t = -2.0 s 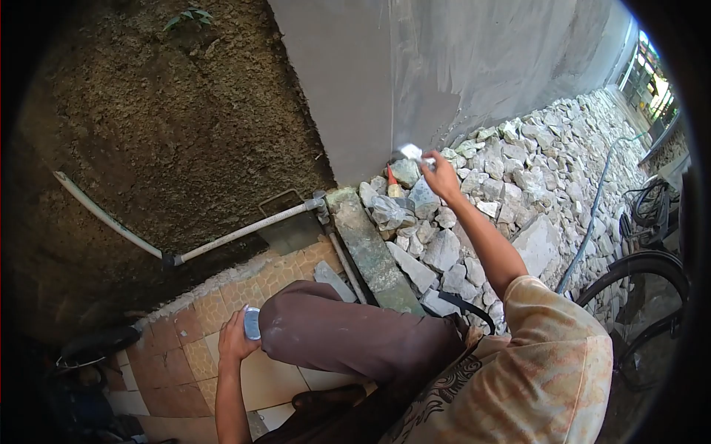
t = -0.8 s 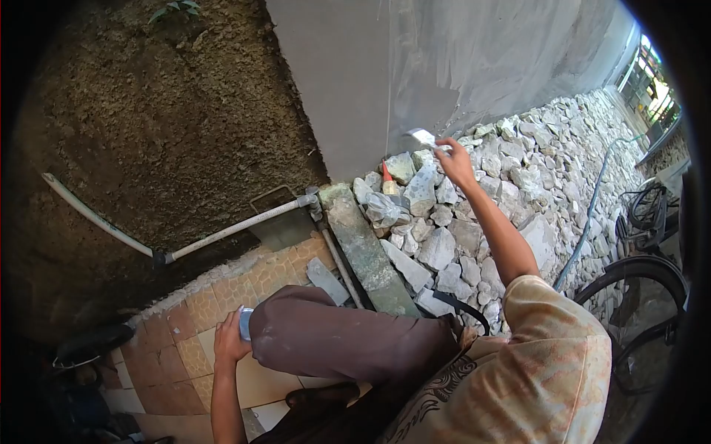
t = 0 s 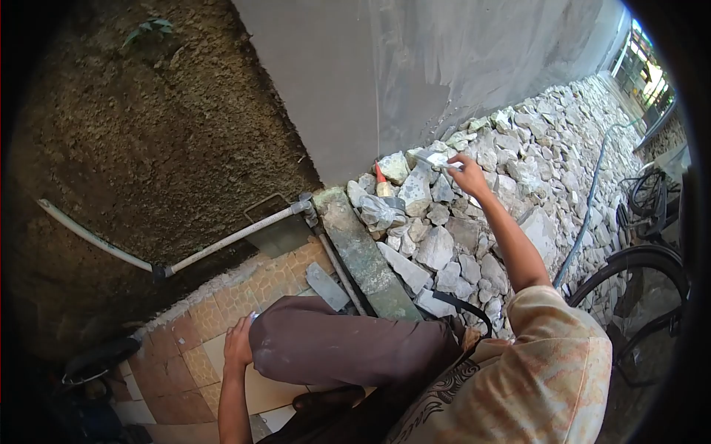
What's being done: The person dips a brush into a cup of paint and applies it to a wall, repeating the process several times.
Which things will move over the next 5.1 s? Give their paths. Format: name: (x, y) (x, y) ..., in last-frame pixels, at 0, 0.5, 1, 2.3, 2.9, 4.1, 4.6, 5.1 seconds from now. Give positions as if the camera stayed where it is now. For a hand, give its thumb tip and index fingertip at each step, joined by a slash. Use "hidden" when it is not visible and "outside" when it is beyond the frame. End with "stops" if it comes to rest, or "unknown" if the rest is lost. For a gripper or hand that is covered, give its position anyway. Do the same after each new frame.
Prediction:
paint brush with pale bristles: (438, 160) (446, 146) (448, 139) (456, 149) (453, 142) (447, 135) (393, 175) (430, 144)
plastic cup of paint: (253, 317) (252, 320) (249, 327) (245, 337) stops
left hand: (257, 340)/(249, 314) (257, 343)/(250, 315) (256, 342)/(247, 317) (258, 353)/(237, 321) stops
right hand: (448, 169)/(450, 162) (458, 159)/(460, 152) (457, 156)/(459, 148) (461, 159)/(464, 152) (460, 155)/(462, 146) (449, 159)/(448, 152) (416, 187)/(409, 175) (436, 164)/(434, 156)

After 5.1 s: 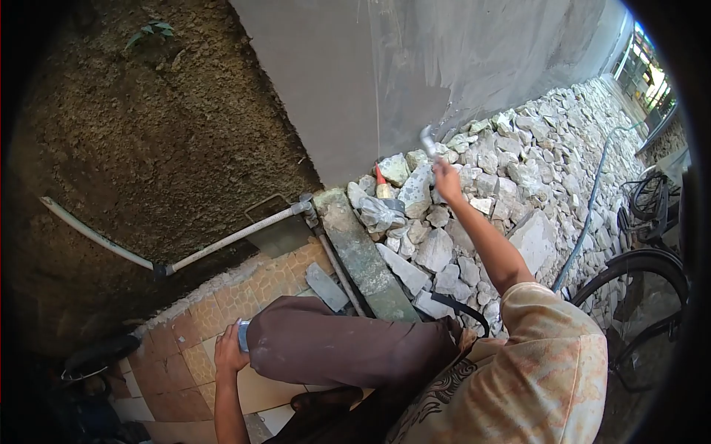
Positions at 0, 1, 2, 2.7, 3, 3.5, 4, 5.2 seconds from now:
paint brush with pale bristles: (430, 147) (402, 164) (477, 132) (208, 252) (182, 347) (191, 344) (194, 344) (299, 241)
plastic cup of paint: (243, 335) (246, 331) (243, 337) (228, 338) (201, 348) (198, 349) (201, 347) (203, 344)
left hand: (259, 351)/(238, 320) (261, 347)/(239, 315) (255, 353)/(234, 320) (238, 354)/(212, 322) (214, 355)/(173, 331) (210, 349)/(163, 332) (213, 348)/(167, 330) (218, 353)/(181, 326)
right hand: (436, 166)/(435, 158) (422, 181)/(417, 171) (475, 145)/(479, 138) (250, 256)/(240, 238) (183, 333)/(178, 327) (193, 332)/(191, 331) (195, 337)/(194, 331) (337, 249)/(331, 238)

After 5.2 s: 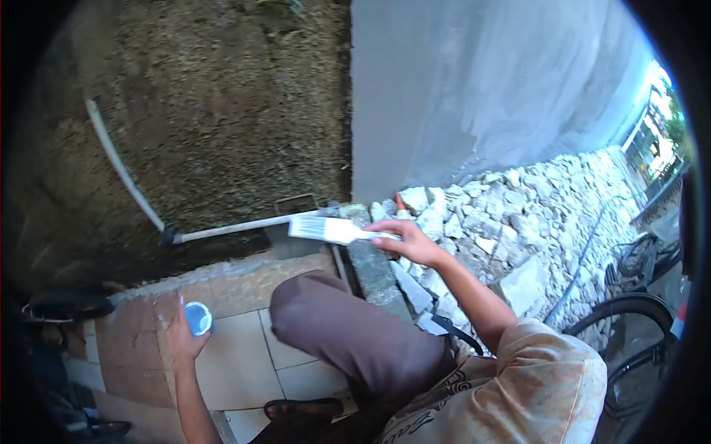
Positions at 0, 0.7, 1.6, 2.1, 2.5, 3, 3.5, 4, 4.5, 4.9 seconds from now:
paint brush with pale bristles: (339, 231) (480, 177) (446, 185) (491, 178) (444, 180) (432, 185) (481, 189) (475, 182) (463, 192) (473, 184)
plastic cup of paint: (198, 319) (215, 349) (220, 346) (222, 347) (223, 343) (225, 343) (226, 346) (230, 344) stops
left hand: (210, 333)/(179, 294) (223, 364)/(202, 334) (228, 362)/(209, 331) (230, 364)/(211, 333) (231, 360)/(213, 328) (233, 360)/(215, 329) (235, 363)/(218, 331) (237, 362)/(219, 330) stops
right hand: (374, 242)/(366, 235) (477, 194)/(482, 187) (455, 208)/(455, 199) (485, 194)/(489, 188) (457, 203)/(454, 194) (448, 207)/(444, 196) (476, 201)/(480, 197) (474, 198)/(475, 190) (471, 208)/(471, 200) (473, 198)/(476, 191)

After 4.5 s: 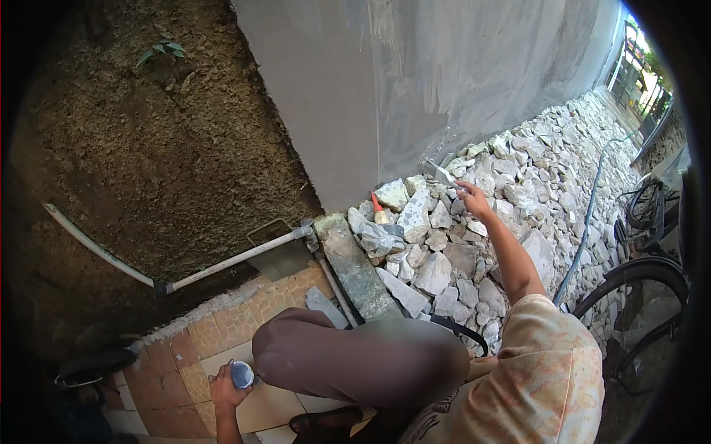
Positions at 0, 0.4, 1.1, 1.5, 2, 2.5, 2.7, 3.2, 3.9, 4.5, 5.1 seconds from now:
paint brush with pale bristles: (444, 176) (455, 165) (477, 138) (417, 171) (402, 177) (483, 125) (405, 180) (457, 110) (432, 129) (455, 77) (472, 70)
right hand: (456, 192)/(454, 183) (457, 180)/(459, 171) (473, 161)/(477, 150) (440, 193)/(434, 180) (425, 200)/(420, 188) (481, 150)/(485, 140) (426, 200)/(420, 187) (469, 147)/(470, 131) (456, 159)/(449, 144) (472, 120)/(472, 99) (476, 119)/(477, 100)

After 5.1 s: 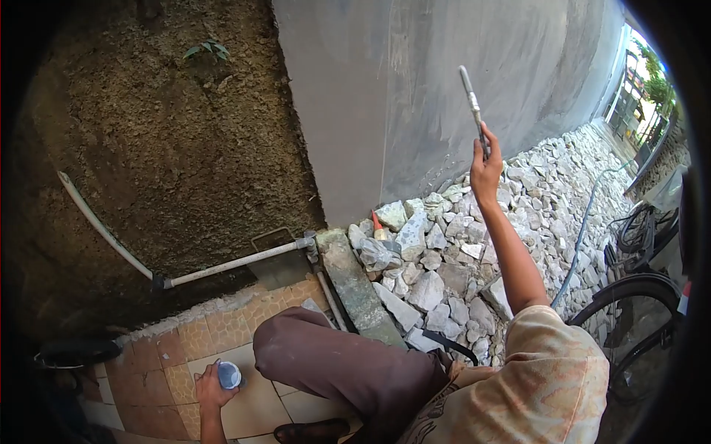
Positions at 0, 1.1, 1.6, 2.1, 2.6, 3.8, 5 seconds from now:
paint brush with pale bristles: (473, 102) (472, 121) (443, 166) (433, 193) (430, 194) (441, 175) (481, 139)
plastic cup of paint: (229, 375) (220, 392) (209, 394) (201, 399) stops
left hand: (237, 392)/(217, 363) (226, 403)/(201, 385) (215, 405)/(191, 390) (207, 408)/(184, 397) (205, 407)/(182, 395) stops
right hand: (474, 145)/(476, 129) (477, 157)/(480, 144) (459, 187)/(454, 175) (453, 204)/(446, 194) (451, 209)/(442, 200) (459, 190)/(452, 180) (482, 167)/(485, 156)

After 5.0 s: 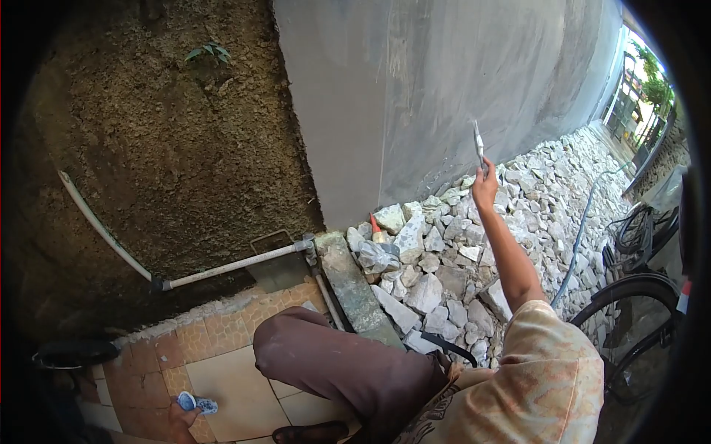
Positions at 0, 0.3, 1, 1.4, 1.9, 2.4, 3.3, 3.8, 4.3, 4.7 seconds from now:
paint brush with pale bristles: (479, 142) (437, 186) (471, 119) (432, 204) (437, 170) (442, 148) (420, 145) (408, 206) (421, 83) (405, 115)
right hand: (479, 169)/(483, 159) (456, 201)/(452, 190) (485, 149)/(484, 134) (451, 212)/(440, 206) (459, 187)/(451, 177) (461, 172)/(454, 161) (448, 166)/(436, 154) (430, 213)/(419, 203) (448, 120)/(439, 101) (437, 133)/(426, 121)

